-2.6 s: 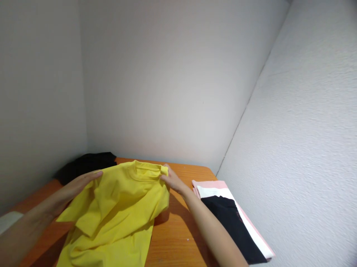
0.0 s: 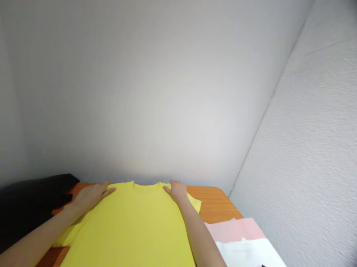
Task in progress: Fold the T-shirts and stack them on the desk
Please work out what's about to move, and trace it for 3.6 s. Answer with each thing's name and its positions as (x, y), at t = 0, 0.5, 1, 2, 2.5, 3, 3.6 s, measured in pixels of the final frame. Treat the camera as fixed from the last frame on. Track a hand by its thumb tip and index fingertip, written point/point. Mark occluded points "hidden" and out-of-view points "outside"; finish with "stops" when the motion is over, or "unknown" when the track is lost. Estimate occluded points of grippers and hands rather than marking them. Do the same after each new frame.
yellow T-shirt: (133, 231) (131, 262) stops
left hand: (113, 189)/(107, 189) (139, 198)/(137, 188) (140, 201)/(135, 189) (140, 201)/(139, 189) (139, 236)/(135, 216) (138, 239)/(134, 219) outside/(135, 239)
right hand: (164, 187)/(172, 186) (147, 198)/(156, 187) unknown

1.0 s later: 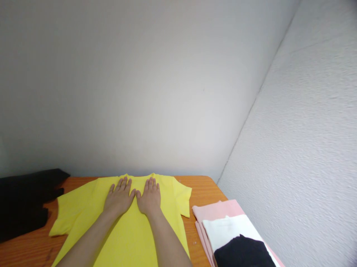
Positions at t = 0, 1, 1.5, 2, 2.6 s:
left hand: (134, 191)/(129, 181) (134, 192)/(134, 180) (135, 222)/(130, 205) (134, 224)/(130, 207) (127, 249)/(131, 224)

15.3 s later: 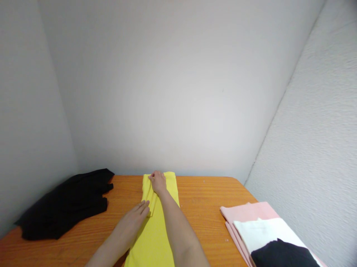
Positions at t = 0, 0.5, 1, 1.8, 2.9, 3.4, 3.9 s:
yellow T-shirt: (153, 225) (156, 230) (156, 230) (156, 230) (156, 230) outside outside
right hand: (150, 177)/(151, 177) (145, 198)/(144, 183) (146, 198)/(145, 185) outside outside unknown

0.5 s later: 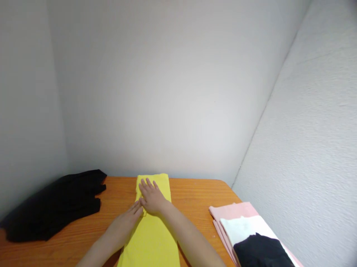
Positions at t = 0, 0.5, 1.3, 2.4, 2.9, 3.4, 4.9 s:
yellow T-shirt: (151, 226) (151, 226) (151, 226) (151, 226) (146, 261) outside outside
right hand: (140, 199)/(139, 184) (141, 199)/(140, 186) outside/(134, 262) outside unknown

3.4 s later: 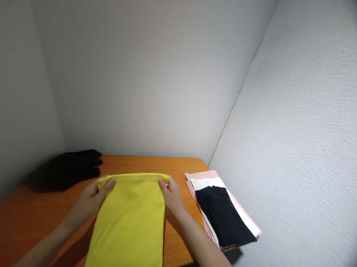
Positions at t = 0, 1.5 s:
right hand: (160, 180)/(158, 183) (134, 189)/(139, 176)

